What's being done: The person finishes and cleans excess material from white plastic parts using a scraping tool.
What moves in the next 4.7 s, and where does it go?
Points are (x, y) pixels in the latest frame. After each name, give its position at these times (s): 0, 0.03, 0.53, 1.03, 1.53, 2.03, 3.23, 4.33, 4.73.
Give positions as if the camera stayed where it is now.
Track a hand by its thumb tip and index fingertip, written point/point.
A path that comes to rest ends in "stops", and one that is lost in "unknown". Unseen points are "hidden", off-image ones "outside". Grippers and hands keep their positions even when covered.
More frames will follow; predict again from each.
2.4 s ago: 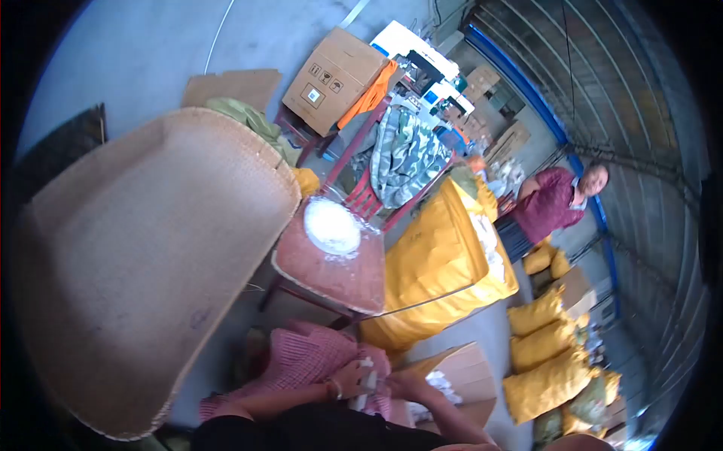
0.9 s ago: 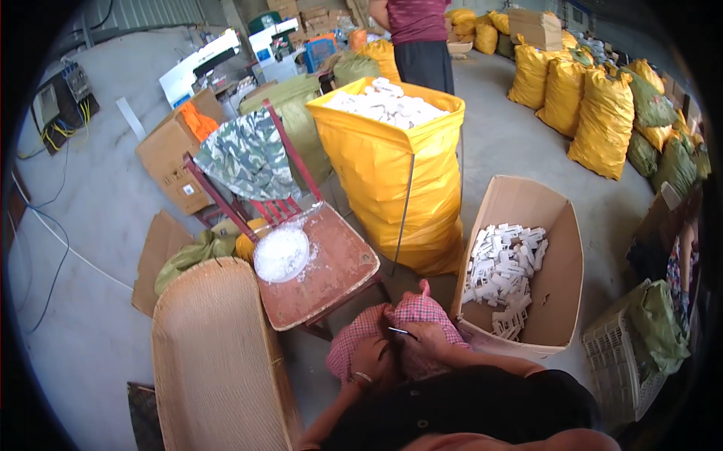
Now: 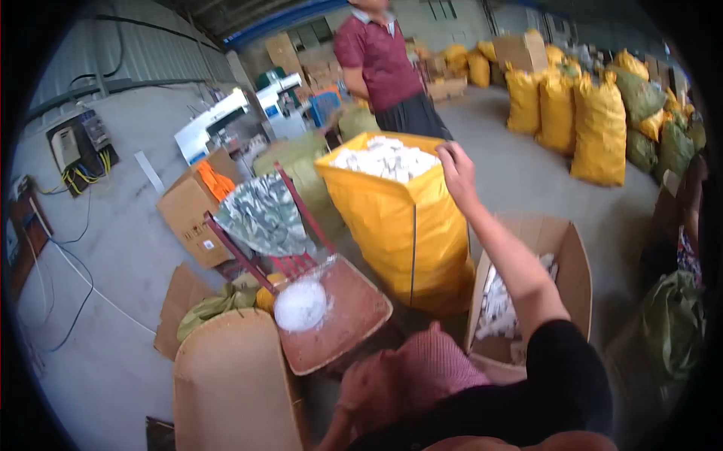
white plastic toy gun part: hidden hidden hidden hidden hidden hidden hidden (521, 292) (459, 306)
white plastic toy gun part: hidden hidden hidden hidden hidden hidden hidden (531, 293) (481, 287)
left hand: (379, 379)/(374, 367) (385, 379)/(379, 366) (392, 373)/(385, 359) (393, 375)/(384, 360) (394, 374)/(386, 360) (393, 374)/(384, 359) (369, 381)/(361, 369) (368, 375)/(360, 365) (397, 367)/(396, 354)
right hand: (441, 197)/(443, 199) (445, 202)/(447, 204) (427, 354)/(430, 353) (422, 358)/(424, 353) (422, 358)/(425, 355) (421, 357)/(425, 355) (537, 327)/(539, 327) (532, 291)/(530, 299) (485, 293)/(484, 283)

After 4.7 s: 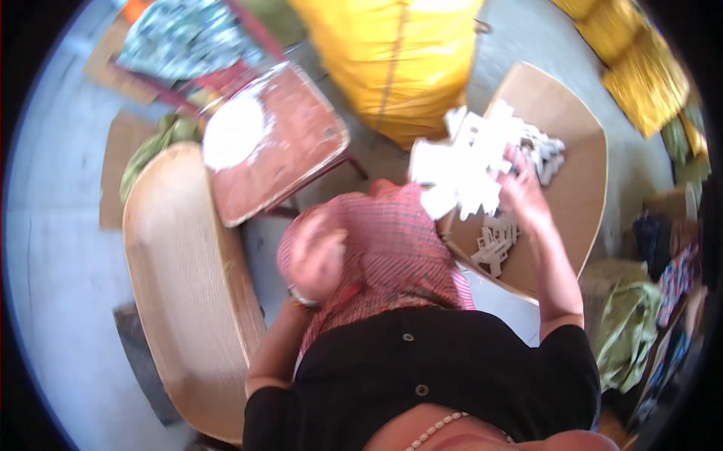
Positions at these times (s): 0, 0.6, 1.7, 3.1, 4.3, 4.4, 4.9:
metal scraping tool with dark handle: hidden (312, 147) (393, 244) (375, 249) (377, 278) (382, 277) (383, 266)
white plastic toy gun part: (443, 171) (345, 249) (336, 252) (333, 243) (337, 245) (339, 244) (340, 253)
white plastic toy gun part: (483, 156) (369, 271) (367, 271) (358, 270) (366, 270) (369, 269) (362, 270)
left hand: (338, 249)/(338, 231) (360, 282)/(346, 252) (383, 288)/(373, 261) (367, 282)/(362, 259) (379, 288)/(368, 261) (380, 286)/(371, 261) (370, 288)/(348, 244)
right hand: (488, 169)/(489, 150) (311, 156)/(308, 148) (382, 268)/(383, 262) (368, 269)/(370, 266) (387, 282)/(378, 275) (386, 279)/(380, 273) (375, 277)/(372, 255)

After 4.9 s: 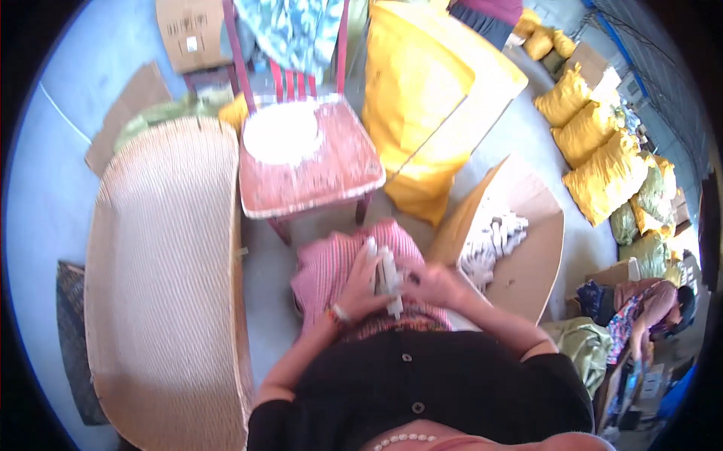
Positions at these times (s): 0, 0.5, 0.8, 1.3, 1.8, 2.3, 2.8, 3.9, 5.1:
metal scraping tool with dark handle: (411, 277) (486, 212) (517, 182) hidden hidden hidden (381, 199) (426, 248) (408, 258)
white plastic toy gun part: (373, 262) (374, 261) (371, 259) (343, 267) (331, 273) (355, 260) (367, 269) (364, 251) (365, 249)
white plastic toy gun part: (391, 280) (497, 51) hidden hidden hidden hidden hidden hidden hidden
white plastic toy gun part: hidden hidden hidden hidden (440, 249) (493, 190) (387, 265) stops
left hand: (395, 297)/(383, 255) (376, 287)/(374, 258) (368, 283)/(371, 264) (337, 286)/(334, 256) (330, 290)/(319, 265) (356, 277)/(345, 254) (377, 291)/(370, 264) (396, 284)/(389, 256) (398, 284)/(395, 260)
right hand: (403, 287)/(402, 267) (501, 51)/(511, 49) (512, 185)/(508, 182) (460, 280)/(460, 281) (438, 249)/(436, 255) (501, 201)/(500, 211) (372, 208)/(372, 207) (412, 263)/(407, 264) (399, 269)/(394, 260)

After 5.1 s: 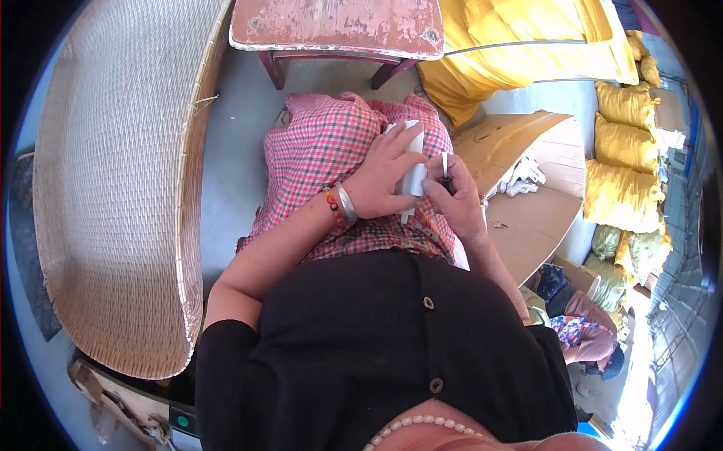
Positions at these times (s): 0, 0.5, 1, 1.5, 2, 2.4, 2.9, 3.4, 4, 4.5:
metal scraping tool with dark handle: (445, 171) (445, 191) (469, 167) (541, 162) (573, 161) hidden hidden hidden outside (391, 36)
white plastic toy gun part: (391, 133) (390, 134) (404, 159) (383, 158) (379, 149) (365, 148) (351, 140) (377, 148) (387, 151) (388, 153)
white plastic toy gun part: (412, 169) (415, 169) (419, 165) (623, 49) hidden hidden hidden hidden hidden hidden
white plastic toy gun part: hidden hidden hidden hidden hidden (461, 206) (468, 211) (505, 152) (410, 174) (413, 174)
left hand: (416, 196)/(425, 164) (419, 196)/(425, 162) (418, 191)/(425, 141) (379, 189)/(385, 152) (366, 175)/(379, 142) (351, 166)/(358, 129) (344, 151)/(340, 117) (369, 172)/(372, 133) (386, 195)/(393, 156) (387, 204)/(396, 161)
right hand: (428, 181)/(426, 165) (455, 197)/(443, 181) (451, 171)/(450, 149) (632, 61)/(635, 61) (566, 159)/(562, 155) (467, 215)/(468, 215) (475, 208)/(480, 216) (529, 131)/(511, 126) (378, 7)/outside (395, 47)/(397, 39)

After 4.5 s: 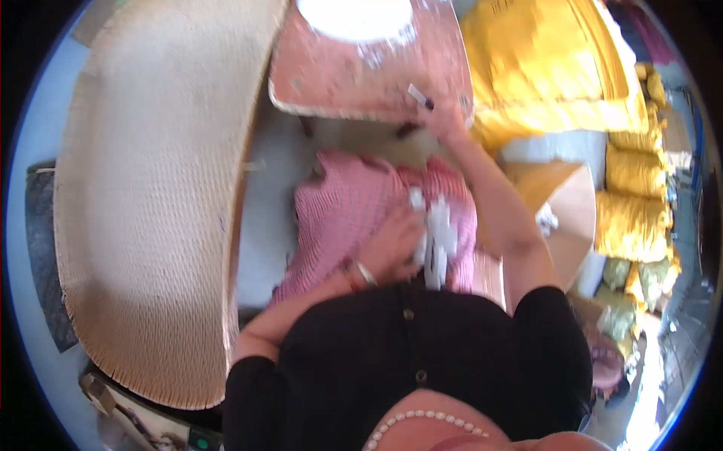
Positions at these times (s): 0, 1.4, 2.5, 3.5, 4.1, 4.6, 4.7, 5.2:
metal scraping tool with dark handle: (420, 97) (464, 236) (446, 236) (554, 245) (501, 137) (359, 56) (372, 68) (443, 144)
white plastic toy gun part: (418, 221) (414, 202) (409, 235) (427, 226) (421, 219) (418, 223) (418, 221) (419, 229)
left hand: (415, 266)/(425, 230) (435, 251)/(445, 224) (403, 258)/(414, 228) (417, 254)/(430, 228) (415, 245)/(423, 211) (408, 255)/(421, 220) (406, 253)/(417, 219) (413, 250)/(427, 217)
right hand: (424, 108)/(425, 99) (466, 249)/(461, 232) (439, 243)/(441, 221) (548, 248)/(545, 244) (496, 142)/(496, 134) (366, 65)/(364, 63) (363, 75)/(361, 76) (439, 154)/(438, 147)

